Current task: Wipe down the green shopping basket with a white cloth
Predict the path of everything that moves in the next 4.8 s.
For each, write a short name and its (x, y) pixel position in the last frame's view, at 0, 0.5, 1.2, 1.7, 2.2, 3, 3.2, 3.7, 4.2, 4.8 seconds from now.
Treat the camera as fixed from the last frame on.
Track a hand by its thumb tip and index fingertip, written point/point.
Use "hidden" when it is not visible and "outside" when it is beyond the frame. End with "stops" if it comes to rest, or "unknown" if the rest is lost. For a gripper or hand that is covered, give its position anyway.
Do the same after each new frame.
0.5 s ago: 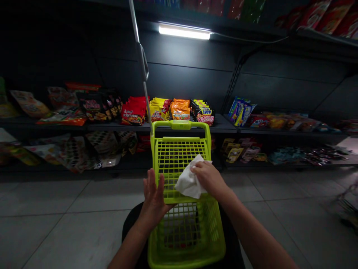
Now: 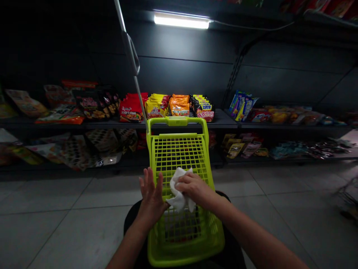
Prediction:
white cloth: (180, 190) (189, 183) (199, 176) (197, 179) (189, 141) (164, 143) (188, 137) (185, 187) (184, 142) (195, 157)

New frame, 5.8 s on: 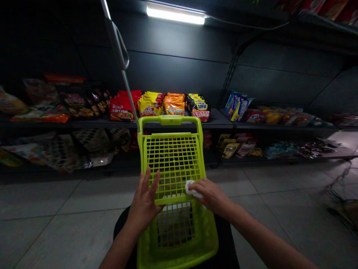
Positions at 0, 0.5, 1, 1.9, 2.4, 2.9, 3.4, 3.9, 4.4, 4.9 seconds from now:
white cloth: (192, 189) (188, 141) (189, 195) (171, 176) (166, 148) (166, 182) (163, 146) (160, 190) (159, 142) (161, 195)
left hand: (159, 199)/(158, 174) (163, 198)/(156, 173) (164, 200)/(157, 173) (161, 198)/(155, 173) (156, 199)/(156, 172) (156, 199)/(155, 173) (156, 199)/(155, 172) (162, 197)/(153, 173) stops
right hand: (195, 194)/(189, 189) (191, 142)/(191, 141) (190, 201)/(185, 191) (174, 183)/(174, 178) (167, 146)/(168, 144) (168, 188)/(169, 183) (162, 144)/(165, 142) (162, 194)/(164, 190) (158, 140)/(161, 138) (159, 197)/(161, 193)

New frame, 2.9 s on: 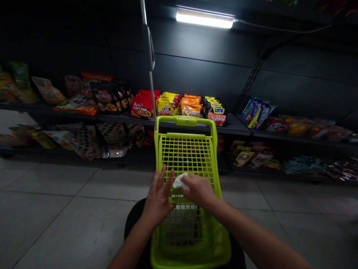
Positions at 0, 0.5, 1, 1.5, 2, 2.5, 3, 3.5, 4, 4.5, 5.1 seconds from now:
white cloth: (180, 182) (179, 146) (175, 189) (175, 142) (175, 194) (170, 143) (164, 180) (163, 152) (162, 163) (160, 160) (159, 155)
left hand: (170, 197)/(173, 172) (170, 197)/(173, 171) (176, 196)/(171, 172) (176, 197)/(169, 170) (174, 196)/(169, 173) (177, 198)/(168, 170) stops
right hand: (183, 188)/(183, 184) (179, 144)/(181, 143) (177, 194)/(178, 189) (175, 139)/(178, 138) (174, 196)/(175, 192) (170, 141)/(171, 139) (169, 186)/(170, 182) (163, 150)/(165, 148) (165, 165)/(166, 164) (161, 156)/(163, 155) (162, 159)/(163, 157)

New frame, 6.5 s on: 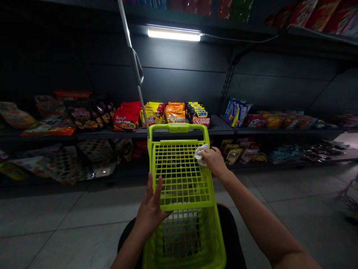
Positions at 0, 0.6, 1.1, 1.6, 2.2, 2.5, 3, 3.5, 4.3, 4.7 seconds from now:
white cloth: (201, 154) (158, 161) (197, 163) (158, 167) (182, 172) (202, 172) (165, 174) (193, 181) (182, 176) (173, 177)
left hand: (168, 206)/(161, 178) (166, 207)/(154, 182) (166, 207)/(160, 180) (166, 207)/(152, 181) (167, 206)/(158, 181) (167, 208)/(157, 180) (165, 209)/(153, 183) (167, 207)/(159, 181) unknown
right hand: (203, 156)/(199, 155) (153, 170)/(150, 166) (195, 169)/(192, 167) (153, 178)/(147, 172) (181, 180)/(176, 176) (202, 181)/(197, 176) (151, 195)/(147, 184) (191, 192)/(187, 189) (190, 166)/(188, 161) (173, 187)/(170, 173)

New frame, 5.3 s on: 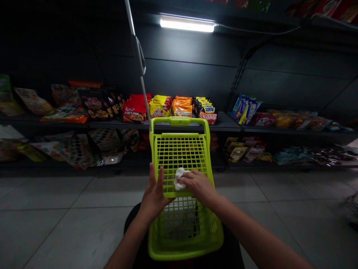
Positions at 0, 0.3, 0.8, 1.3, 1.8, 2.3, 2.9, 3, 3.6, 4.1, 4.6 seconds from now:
white cloth: (180, 179) (201, 177) (168, 186) (207, 185) (176, 191) (206, 170) (200, 141) (202, 154) (168, 164) (154, 136) (175, 135)
left hand: (174, 195)/(160, 169) (174, 194)/(163, 168) (169, 192)/(159, 170) (174, 196)/(162, 168) (171, 193)/(159, 169) (172, 194)/(162, 168) (171, 192)/(162, 167) (170, 193)/(163, 167) (172, 191)/(164, 168) (168, 192)/(163, 168) (164, 191)/(165, 170)
right hand: (182, 186)/(179, 184) (207, 183)/(203, 183) (169, 196)/(161, 189) (210, 189)/(208, 192) (178, 199)/(172, 195) (209, 174)/(205, 170) (202, 147)/(199, 143) (204, 161)/(200, 156) (173, 173)/(166, 168) (155, 139)/(153, 138) unknown

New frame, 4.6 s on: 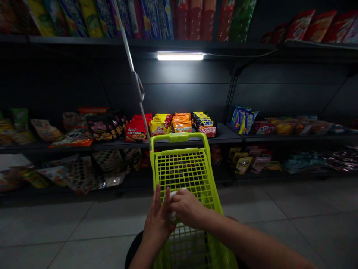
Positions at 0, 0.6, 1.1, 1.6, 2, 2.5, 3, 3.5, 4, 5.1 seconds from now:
white cloth: (176, 152) (199, 149) (199, 185) (192, 178) (202, 157) (220, 264) (206, 195) outside (209, 207) (216, 221)
green shopping basket cart: (187, 214) (187, 209) (188, 209) (184, 204) (186, 205) (185, 211) (183, 208) (178, 211) (182, 200) (184, 207)
left hand: (168, 216)/(168, 191) (168, 218)/(171, 189) (173, 218)/(179, 198) (173, 213)/(177, 198) (171, 206)/(173, 194) (170, 212)/(171, 198) (163, 209)/(172, 198) (162, 202)/(167, 194) (171, 197)/(173, 189) (203, 201)/(200, 188)

